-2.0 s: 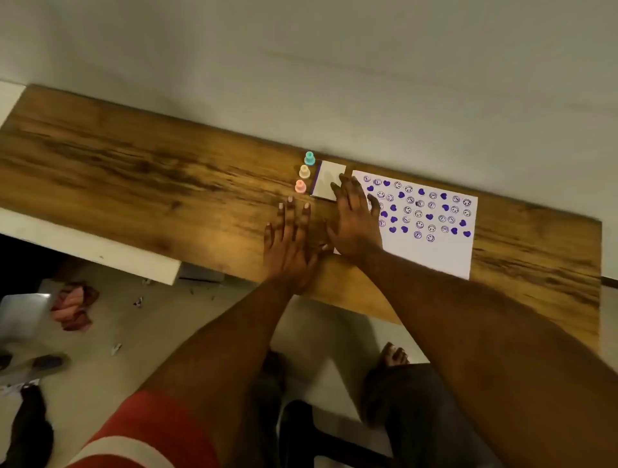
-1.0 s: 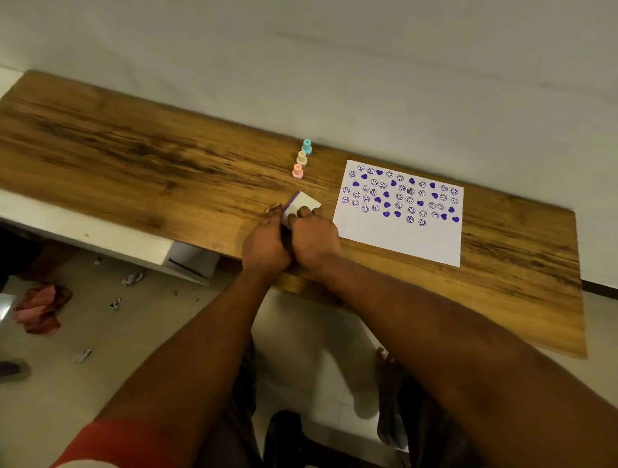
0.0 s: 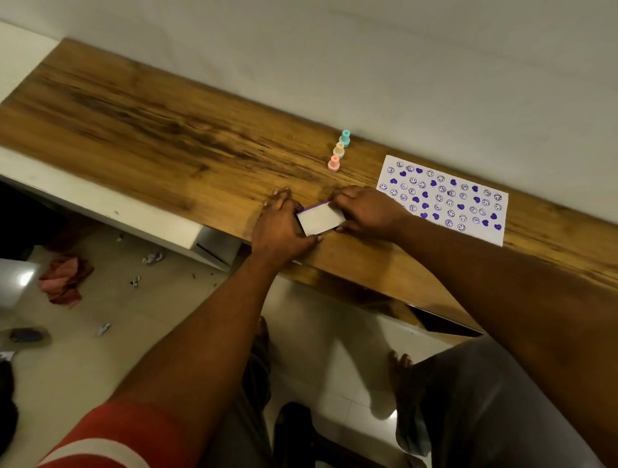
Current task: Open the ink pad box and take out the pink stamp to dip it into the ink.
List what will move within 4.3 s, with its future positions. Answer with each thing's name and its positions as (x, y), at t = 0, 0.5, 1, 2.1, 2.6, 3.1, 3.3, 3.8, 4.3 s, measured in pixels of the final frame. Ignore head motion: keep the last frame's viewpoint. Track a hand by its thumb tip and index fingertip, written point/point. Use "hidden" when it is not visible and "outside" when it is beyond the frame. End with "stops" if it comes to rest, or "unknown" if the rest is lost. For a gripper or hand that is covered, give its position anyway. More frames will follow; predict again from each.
purple ink pad box with white lid: (321, 219) (318, 219) (314, 204) (296, 194) stops
pink stamp: (334, 163) (334, 163) (334, 163) (305, 163) (269, 198) (277, 208) (278, 210) (286, 204) (319, 216)
left hand: (322, 235)/(297, 206) (319, 236)/(297, 208) (319, 234)/(285, 190) (276, 194)/(255, 173) (267, 207)/(260, 194) (274, 217)/(270, 206) (278, 217)/(271, 201) (282, 219)/(277, 207) (303, 233)/(295, 195)
right hand: (337, 226)/(330, 201) (334, 203)/(328, 200) (324, 182)/(325, 177) (303, 160)/(310, 162) (267, 194)/(273, 197) (273, 206)/(279, 206) (274, 209)/(278, 205) (285, 206)/(287, 201) (319, 220)/(318, 209)

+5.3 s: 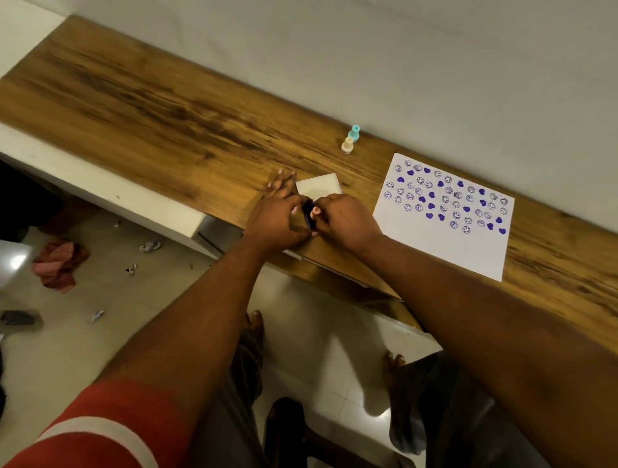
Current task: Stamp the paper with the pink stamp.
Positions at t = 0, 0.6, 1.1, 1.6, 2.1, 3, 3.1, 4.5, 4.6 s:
pink stamp: (316, 211) (490, 228) (492, 232) (498, 217) (481, 227) (513, 215) (496, 206) (288, 203) (288, 204)
left hand: (315, 230)/(307, 198) (448, 264)/(442, 215) (479, 256)/(454, 210) (476, 255)/(450, 210) (476, 255)/(449, 210) (433, 229)/(404, 186) (406, 222)/(378, 179) (289, 212)/(282, 192) (290, 211)/(281, 192)
right hand: (314, 215)/(316, 204) (488, 232)/(492, 229) (494, 236)/(495, 234) (501, 218)/(499, 218) (481, 229)/(483, 225) (514, 214)/(505, 220) (499, 204)/(492, 209) (290, 203)/(291, 200) (294, 207)/(293, 202)

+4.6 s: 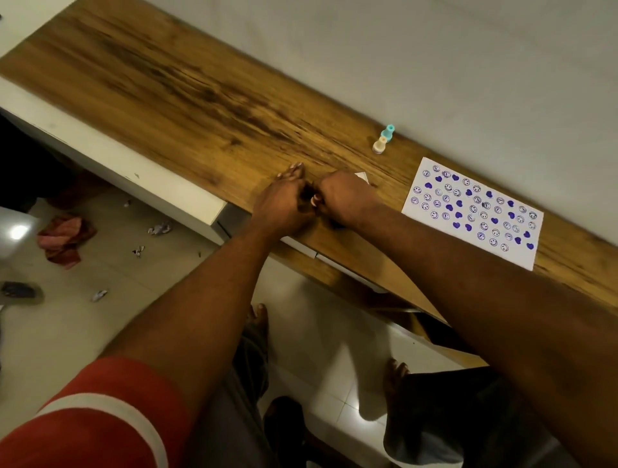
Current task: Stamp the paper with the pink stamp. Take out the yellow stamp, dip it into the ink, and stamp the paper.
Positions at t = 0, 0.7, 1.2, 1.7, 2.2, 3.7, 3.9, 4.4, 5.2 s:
pink stamp: (315, 201) (313, 187) stops
pale yellow stamp: (380, 145) (380, 145) (378, 146) (387, 183) (386, 223) (362, 239) (361, 241) (361, 237) (358, 216)
left hand: (316, 208)/(308, 187) (312, 196)/(307, 180) (314, 187)/(304, 155) (306, 191)/(300, 156) (342, 228)/(337, 193) (357, 251)/(355, 237) (355, 250)/(355, 235) (340, 247)/(332, 227) (345, 232)/(332, 195)
right hand: (321, 204)/(320, 199) (316, 183)/(321, 171) (382, 151)/(382, 135) (389, 184)/(393, 178) (394, 230)/(397, 222) (363, 241)/(369, 240) (364, 242)/(366, 237) (361, 242)/(361, 232) (359, 223)/(360, 212)

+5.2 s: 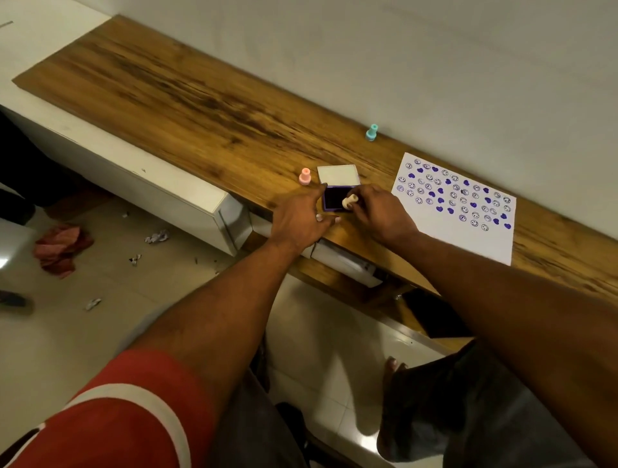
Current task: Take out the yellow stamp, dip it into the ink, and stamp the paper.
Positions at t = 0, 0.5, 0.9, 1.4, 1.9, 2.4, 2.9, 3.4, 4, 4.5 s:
pale yellow stamp: (350, 201) (347, 148) (341, 195) (372, 187) (505, 232) (516, 228) (536, 193) (501, 224) (538, 215) (518, 220)
left hand: (339, 212)/(325, 180) (337, 208)/(327, 183) (338, 206)/(326, 182) (353, 201)/(340, 170) (473, 237)/(461, 203) (500, 250)/(477, 212) (497, 251)/(479, 200) (497, 251)/(480, 199) (497, 251)/(479, 197) (488, 244)/(474, 201)
right hand: (351, 202)/(351, 194) (348, 152)/(350, 148) (343, 195)/(345, 190) (371, 190)/(371, 182) (501, 236)/(504, 231) (510, 231)/(513, 225) (534, 194)/(530, 193) (499, 226)/(500, 222) (531, 215)/(528, 217) (512, 217)/(512, 222)

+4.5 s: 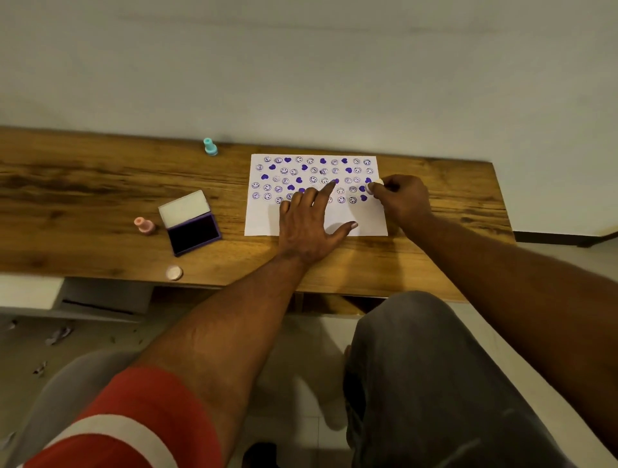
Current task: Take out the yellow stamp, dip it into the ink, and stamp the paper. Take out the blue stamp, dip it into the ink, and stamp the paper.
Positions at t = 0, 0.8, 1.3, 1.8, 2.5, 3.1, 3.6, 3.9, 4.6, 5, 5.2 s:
pale yellow stamp: (374, 185) (196, 233) (179, 259) (182, 259) (181, 260) (157, 248) stops
blue stamp: (210, 147) (210, 147) (210, 147) (210, 147) (210, 147) (210, 147) (210, 147) (210, 147) (226, 187) (213, 223) (219, 222)
left hand: (353, 221)/(326, 182) (171, 282)/(144, 240) (170, 276)/(147, 236) (178, 270)/(149, 230) (180, 273)/(147, 227) (157, 255)/(112, 228) (146, 239)/(84, 216) (122, 205)/(94, 190) (156, 207)/(145, 208) (208, 231)/(196, 214) (211, 230)/(196, 212)
right hand: (368, 183)/(375, 187) (186, 242)/(190, 229) (172, 268)/(172, 258) (172, 261)/(172, 253) (183, 263)/(172, 254) (193, 266)/(181, 249) (198, 223)/(207, 219) (203, 152)/(199, 130) (213, 192)/(226, 185) (204, 221)/(216, 220) (209, 221)/(219, 218)

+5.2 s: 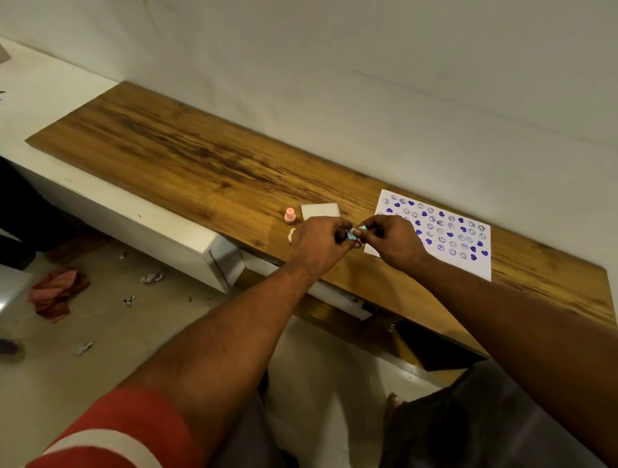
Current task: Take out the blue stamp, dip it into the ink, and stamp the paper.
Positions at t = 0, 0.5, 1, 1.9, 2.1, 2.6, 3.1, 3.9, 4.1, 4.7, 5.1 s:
blue stamp: (356, 233) (348, 239) (349, 238) (340, 201) (336, 225) (335, 225) (474, 232) (494, 258) stops
round blue stamp cap: (351, 235) (337, 250) (321, 255) stops
left hand: (358, 237)/(347, 219) (343, 255)/(334, 238) (333, 259)/(319, 242) (334, 246)/(318, 220) (332, 245)/(317, 220) (334, 248)/(320, 223) (399, 252)/(387, 218) (482, 283)/(460, 253) stops
right hand: (357, 229)/(359, 229) (348, 242)/(346, 237) (348, 242)/(348, 233) (341, 204)/(340, 198) (336, 224)/(337, 219) (337, 229)/(339, 222) (469, 235)/(473, 233) (489, 261)/(492, 255) (489, 257)/(491, 252) stops

